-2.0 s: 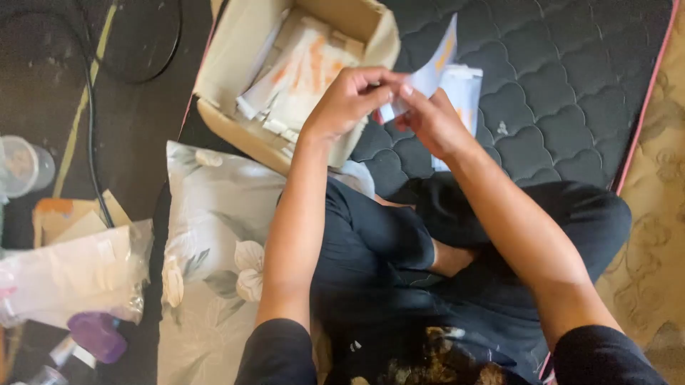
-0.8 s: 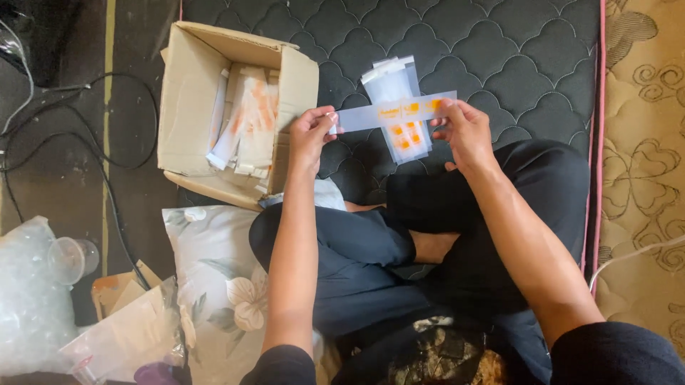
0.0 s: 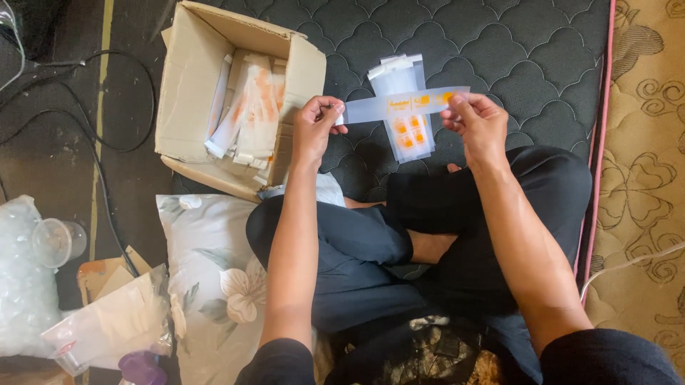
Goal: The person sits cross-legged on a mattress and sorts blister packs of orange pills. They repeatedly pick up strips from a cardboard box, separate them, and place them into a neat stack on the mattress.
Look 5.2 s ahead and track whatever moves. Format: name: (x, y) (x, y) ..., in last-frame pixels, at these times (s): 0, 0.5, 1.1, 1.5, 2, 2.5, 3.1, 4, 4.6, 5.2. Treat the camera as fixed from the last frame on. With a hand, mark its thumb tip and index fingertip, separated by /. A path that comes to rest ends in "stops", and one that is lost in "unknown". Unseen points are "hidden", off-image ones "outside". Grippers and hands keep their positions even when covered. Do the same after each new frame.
translucent strip pack with orange marks: (402, 105) (398, 127) (389, 142) (375, 153) (378, 156) (379, 157) (372, 127) (430, 117) (408, 110) (411, 110)
left hand: (342, 106)/(341, 103) (344, 132)/(346, 120) (378, 116)/(377, 114) (361, 108)/(360, 104) (361, 111)/(361, 106) (364, 112)/(363, 107) (333, 104)/(335, 103) (374, 126)/(371, 126) (355, 122)/(353, 122) (351, 121)/(354, 118)
right hand: (458, 97)/(456, 98) (430, 116)/(434, 111) (393, 157)/(396, 137) (382, 189)/(381, 175) (382, 193)/(387, 188) (382, 195)/(387, 189) (403, 152)/(405, 146) (427, 116)/(427, 116) (441, 106)/(441, 106) (443, 104)/(443, 106)

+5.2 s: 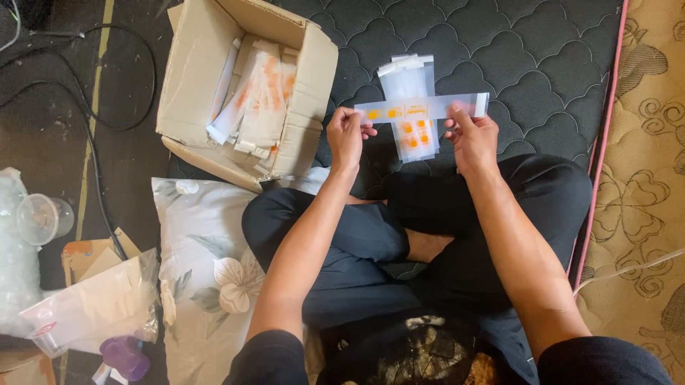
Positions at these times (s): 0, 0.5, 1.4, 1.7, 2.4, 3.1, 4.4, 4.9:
translucent strip pack with orange marks: (421, 109) (420, 109) (412, 138) (402, 146) (375, 133) (376, 132) (402, 147) (391, 136)
left hand: (360, 115)/(363, 113) (359, 116)/(359, 108) (401, 132)/(404, 126) (387, 117)/(387, 117) (360, 102)/(359, 101) (365, 101)/(365, 99) (395, 143)/(401, 132) (384, 116)/(385, 116)
right hand: (453, 106)/(453, 107) (453, 106)/(453, 106) (412, 131)/(414, 124) (398, 147)/(402, 132) (384, 182)/(390, 177) (386, 185)/(386, 178) (410, 138)/(410, 131) (400, 144)/(391, 144)

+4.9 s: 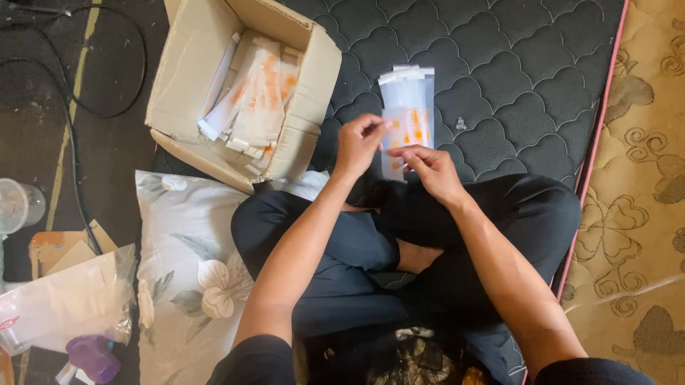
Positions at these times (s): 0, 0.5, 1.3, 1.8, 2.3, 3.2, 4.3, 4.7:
translucent strip pack with orange marks: (394, 145) (374, 154) (378, 160) (377, 162) (378, 129) (435, 124) (427, 120) (428, 120)
left hand: (388, 124)/(389, 125) (365, 113)/(365, 112) (373, 114)/(372, 116) (371, 115)/(371, 117) (347, 108)/(348, 106) (385, 131)/(379, 129) (371, 122)/(369, 125) (371, 122)/(369, 125)
right hand: (403, 154)/(393, 154) (386, 190)/(378, 196) (385, 199)/(377, 205) (386, 201)/(377, 206) (402, 162)/(414, 152) (437, 127)/(436, 129) (464, 118)/(466, 121) (466, 118)/(466, 121)

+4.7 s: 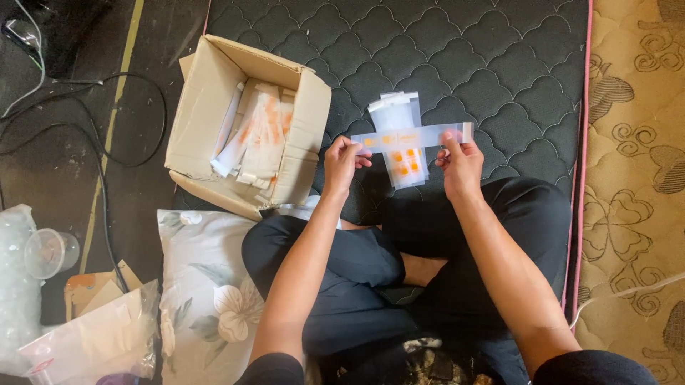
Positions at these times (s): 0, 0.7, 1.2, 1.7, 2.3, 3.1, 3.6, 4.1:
translucent strip pack with orange marks: (411, 138) (420, 147) (402, 174) (382, 174) (368, 166) (366, 166) (364, 162) (416, 147)
left hand: (360, 145)/(358, 148) (377, 172)/(375, 165) (399, 168)/(398, 162) (377, 147)/(377, 147) (360, 141)/(360, 142) (357, 140)/(358, 141) (352, 139)/(352, 140) (386, 151)/(382, 151)
right hand: (446, 133)/(447, 135) (445, 134)/(446, 131) (402, 161)/(405, 147) (388, 187)/(389, 166) (380, 209)/(374, 192) (378, 213)/(373, 197) (379, 203)/(379, 196) (425, 148)/(418, 146)

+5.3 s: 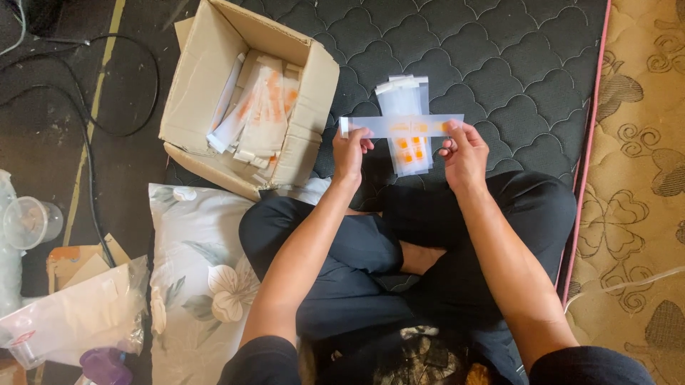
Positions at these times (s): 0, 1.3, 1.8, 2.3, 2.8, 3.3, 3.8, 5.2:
translucent strip pack with orange marks: (401, 126) (411, 123) (424, 154) (402, 155) (379, 165) (378, 163) (377, 164) (385, 150)
left hand: (366, 129)/(364, 128) (384, 137)/(379, 133) (411, 171)/(415, 155) (392, 136)/(392, 137) (367, 118)/(364, 115) (364, 117)/(362, 113) (364, 117)/(362, 112) (375, 127)/(378, 129)
right hand: (451, 124)/(451, 123) (457, 123)/(457, 121) (435, 131)/(437, 129) (402, 156)/(413, 126) (384, 197)/(378, 179) (385, 204)/(385, 197) (384, 205)/(385, 199) (393, 168)/(383, 164)

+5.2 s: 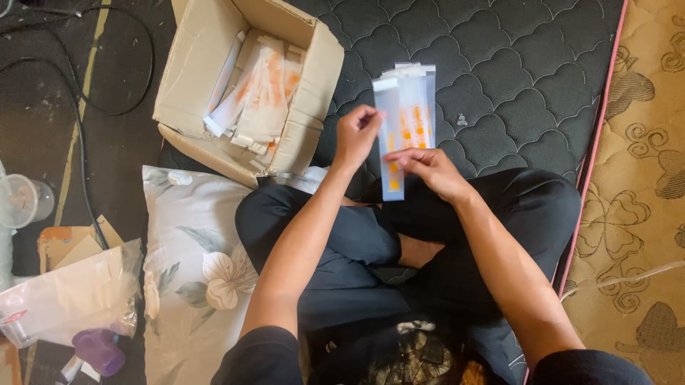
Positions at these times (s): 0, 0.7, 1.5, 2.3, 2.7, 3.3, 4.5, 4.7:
translucent strip pack with orange marks: (390, 140) (373, 129) (377, 124) (406, 120) stops
translucent strip pack with orange marks: hidden hidden hidden hidden hidden (266, 82) (396, 125) (397, 120)
left hand: (380, 116)/(383, 118) (364, 104)/(365, 102) (366, 104)/(365, 104) (399, 108)/(393, 95) (261, 37)/(267, 40) (281, 119)/(276, 105) (350, 107)/(350, 104) (339, 109)/(339, 110)
right hand: (397, 160)/(387, 155) (388, 183)/(381, 186) (394, 168)/(394, 173) (402, 169)/(414, 161) (363, 131)/(354, 138) (286, 98)/(292, 100) (422, 135)/(421, 125) (447, 127)/(448, 120)

